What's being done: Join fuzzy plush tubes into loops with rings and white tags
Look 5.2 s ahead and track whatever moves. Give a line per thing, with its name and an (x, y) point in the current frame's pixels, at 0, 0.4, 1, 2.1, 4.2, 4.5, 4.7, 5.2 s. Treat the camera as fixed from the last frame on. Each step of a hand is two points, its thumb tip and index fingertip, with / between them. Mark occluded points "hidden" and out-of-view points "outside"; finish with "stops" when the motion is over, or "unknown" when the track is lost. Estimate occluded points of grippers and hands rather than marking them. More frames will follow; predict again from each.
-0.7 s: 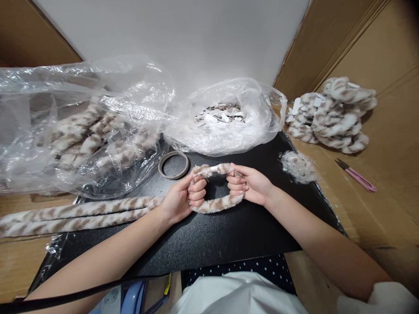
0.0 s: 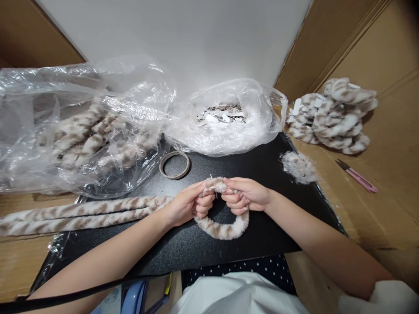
spotted plush loop: (221, 210) (219, 209) (219, 203) (226, 194) stops
long spotted plush tube: (85, 215) (85, 215) (85, 215) (85, 215) hidden hidden (121, 213) (107, 215)
left hand: (210, 183)/(202, 199) (210, 177)/(204, 192) (206, 171)/(209, 189) (212, 197)/(219, 187) unknown
right hand: (219, 180)/(232, 194) (217, 176)/(232, 189) (220, 172)/(223, 186) (239, 156)/(234, 161) (238, 159)/(233, 162) (239, 160)/(234, 163) (239, 160)/(233, 164) (235, 164)/(232, 170)

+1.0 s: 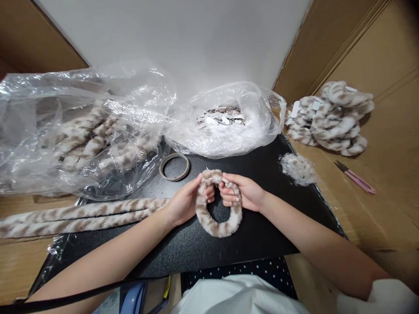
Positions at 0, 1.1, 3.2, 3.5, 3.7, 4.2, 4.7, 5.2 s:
spotted plush loop: (219, 205) (226, 196) (223, 195) (223, 195) (223, 195) (223, 195) (225, 201) (228, 200)
long spotted plush tube: (85, 217) (85, 217) hidden hidden (121, 215) (108, 217) stops
left hand: (206, 173)/(209, 190) (212, 198)/(219, 189) unknown
right hand: (219, 174)/(223, 187) (239, 158)/(234, 163) (237, 161)/(233, 164) (238, 162)/(234, 165) (238, 162)/(233, 166) (235, 165)/(232, 171) (225, 179)/(225, 178) (228, 179)/(228, 177)

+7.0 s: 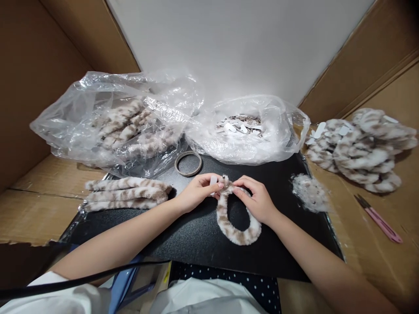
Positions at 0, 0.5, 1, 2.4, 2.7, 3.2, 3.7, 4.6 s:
left hand: (226, 185)/(221, 190) (225, 183)/(224, 184) (221, 182)/(221, 161) (223, 184)/(224, 182) (223, 183)/(225, 182) (226, 188)/(223, 183) (227, 188)/(226, 190) (221, 180)/(218, 184)

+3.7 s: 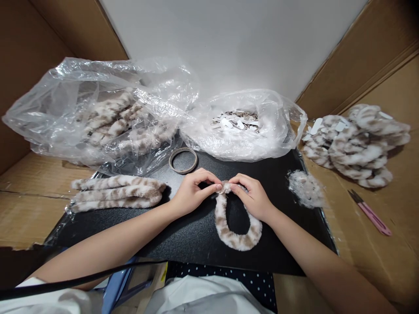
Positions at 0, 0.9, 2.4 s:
spotted plush loop: (238, 219) (238, 213) (239, 207)
left hand: (223, 186)/(222, 187) (217, 177)/(213, 181) (217, 175)/(211, 178)

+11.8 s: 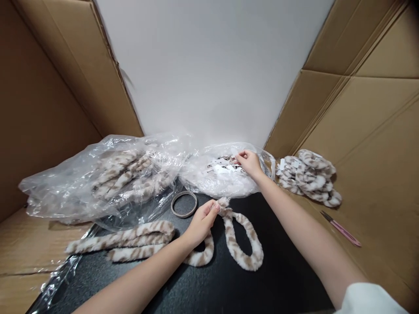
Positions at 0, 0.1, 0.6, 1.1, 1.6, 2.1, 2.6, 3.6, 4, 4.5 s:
long spotted plush tube: (139, 242) (140, 243) (139, 241) (140, 241) (148, 236) (150, 235) (149, 236) (158, 237) (146, 239) (147, 239)
white tag with small ring: (234, 158) (235, 162) (233, 161) (234, 195) (227, 215) (226, 220) (225, 223) stops
left hand: (222, 204)/(217, 215) (222, 204)/(217, 215) (222, 205)/(216, 215) (224, 206)/(219, 217) (228, 212)/(227, 221) (223, 209)/(221, 220) (224, 210)/(221, 223) stops
right hand: (236, 156)/(235, 157) (235, 159)/(234, 160) (230, 161)/(236, 162) (234, 194)/(238, 197) (230, 215)/(228, 217) (235, 211)/(234, 207) (250, 192)/(248, 195) (290, 201)/(286, 194) (231, 213)/(230, 210) (241, 206)/(241, 209)

